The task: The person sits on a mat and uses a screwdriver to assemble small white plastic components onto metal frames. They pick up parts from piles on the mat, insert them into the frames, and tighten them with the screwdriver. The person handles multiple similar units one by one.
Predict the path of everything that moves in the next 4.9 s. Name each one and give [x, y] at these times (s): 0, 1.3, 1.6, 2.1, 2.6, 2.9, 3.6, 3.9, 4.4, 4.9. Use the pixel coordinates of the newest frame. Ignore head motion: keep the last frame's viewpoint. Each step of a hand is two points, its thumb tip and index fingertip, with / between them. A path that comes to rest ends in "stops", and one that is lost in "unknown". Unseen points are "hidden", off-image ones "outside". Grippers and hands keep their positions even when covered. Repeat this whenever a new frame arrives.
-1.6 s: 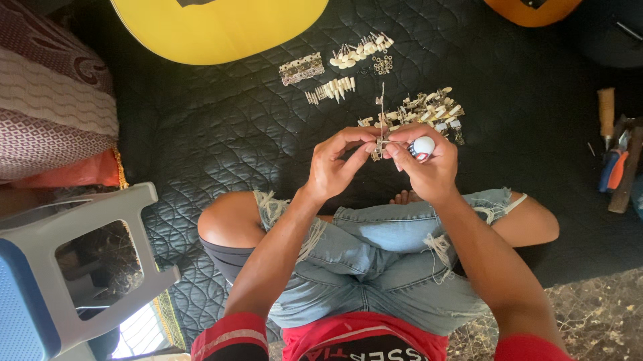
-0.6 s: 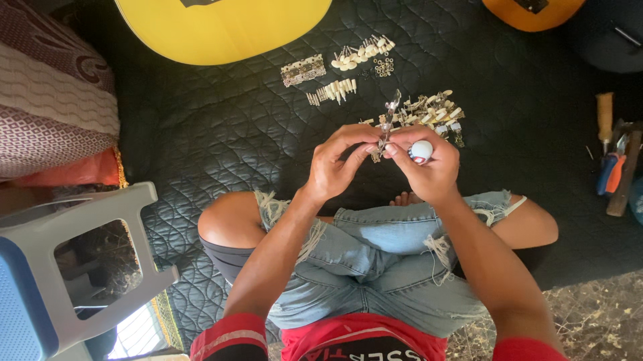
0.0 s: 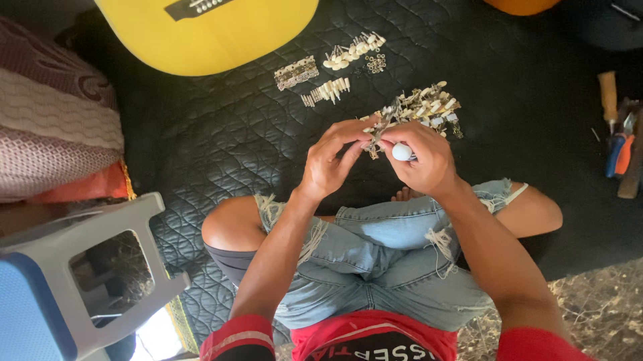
metal guitar tuner frame with white knobs: [378, 134] [375, 128] [371, 131] [368, 131] [370, 132] [367, 134] stops
left hand: [367, 143]/[372, 135] [366, 147]/[369, 139] [363, 148]/[364, 142] [361, 144]/[362, 145] [363, 149]/[364, 139] [360, 149]/[362, 143] [361, 145]/[360, 139] stops

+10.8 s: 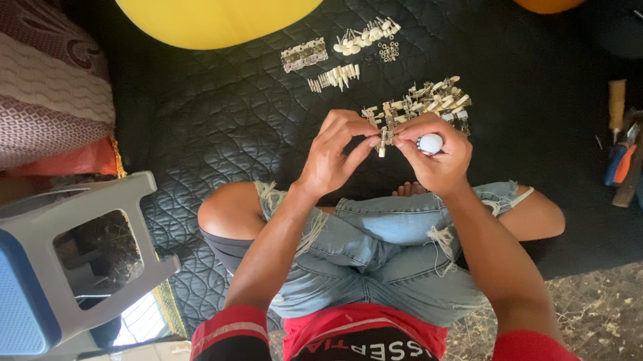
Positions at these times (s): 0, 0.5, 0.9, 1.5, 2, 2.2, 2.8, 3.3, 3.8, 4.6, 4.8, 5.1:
screwdriver with white-capped flag-pattern handle: [429, 143] [432, 144] [431, 144] [438, 140] [501, 128] [524, 125] [542, 123] [545, 121] [544, 123] [528, 121] [494, 128] [451, 140]
metal guitar tuner frame with white knobs: [387, 131] [388, 132] [388, 133] [395, 130] [450, 108] [463, 102] [481, 99] [481, 98] [482, 98] [476, 102] [445, 114] [409, 131]
left hand: [376, 140]/[378, 131] [376, 141]/[379, 131] [376, 141]/[379, 131] [351, 118]/[351, 111] [359, 108]/[355, 104] [367, 100]/[364, 95] [370, 72]/[367, 68] [367, 72]/[365, 60] [363, 72]/[360, 60] [389, 65]/[393, 57] [396, 112]/[403, 102] [398, 141]/[403, 123]
right hand: [394, 136]/[402, 138] [398, 137]/[405, 137] [395, 137]/[403, 138] [407, 132]/[413, 132] [467, 110]/[476, 115] [489, 105]/[498, 110] [510, 102]/[519, 108] [512, 102]/[518, 108] [511, 104]/[519, 108] [493, 104]/[502, 109] [460, 116]/[467, 118] [418, 134]/[426, 133]

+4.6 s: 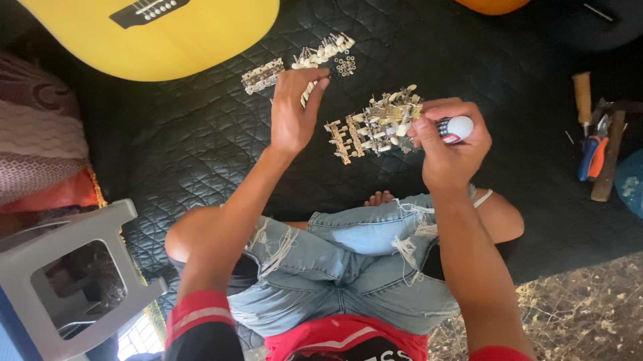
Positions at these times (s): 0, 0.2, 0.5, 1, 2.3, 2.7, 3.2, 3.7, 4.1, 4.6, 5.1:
screwdriver with white-capped flag-pattern handle: [452, 130] [425, 138] [388, 152] [376, 152] [373, 150] [364, 153] [381, 131] [374, 120] [340, 113] [291, 95] [292, 111]
metal guitar tuner frame with white knobs: [403, 114] [378, 128] [342, 148] [333, 149] [332, 151] [323, 152] [285, 130] [217, 107] [185, 103] [169, 103] [176, 103]
small white tuner post: hidden hidden hidden hidden hidden hidden [351, 122] [345, 116] [313, 119] hidden hidden
left hand: [324, 83]/[328, 74] [328, 131]/[332, 120] [328, 160]/[327, 143] [323, 164]/[322, 151] [314, 157]/[315, 145] [307, 148]/[306, 136] [274, 126]/[272, 115] [203, 118]/[202, 99] [168, 112]/[170, 95] [153, 110]/[162, 98] [162, 109]/[165, 95]
right hand: [418, 116]/[427, 120] [390, 129]/[399, 130] [356, 149]/[365, 146] [346, 151]/[353, 148] [342, 152]/[351, 146] [335, 155]/[344, 150] [358, 121]/[365, 119] [351, 117]/[356, 114] [319, 119]/[322, 115] [280, 103]/[284, 99] [276, 113]/[280, 111]

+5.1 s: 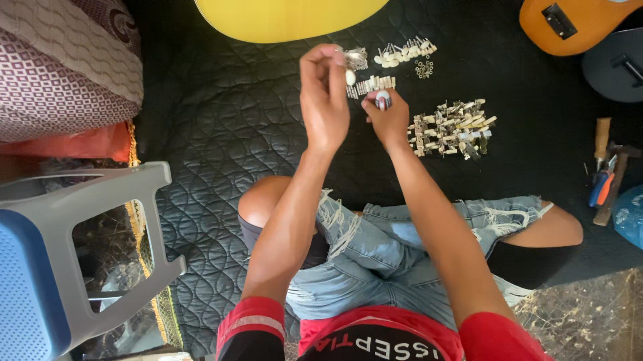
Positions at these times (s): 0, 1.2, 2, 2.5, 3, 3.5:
screwdriver with white-capped flag-pattern handle: [383, 101] [452, 189] [463, 194] [487, 85] [439, 66] [453, 79]
metal guitar tuner frame with white knobs: [350, 62] [435, 179] [356, 91] [359, 74] [372, 66] [381, 65]
left hand: [337, 65]/[336, 52] [441, 183]/[445, 173] [344, 91]/[355, 80] [348, 73]/[357, 63] [361, 63]/[370, 54] [373, 68]/[382, 58]
right hand: [366, 101]/[368, 99] [444, 167]/[439, 167] [450, 170]/[455, 165] [465, 81]/[466, 84] [432, 74]/[436, 69] [435, 85]/[438, 74]

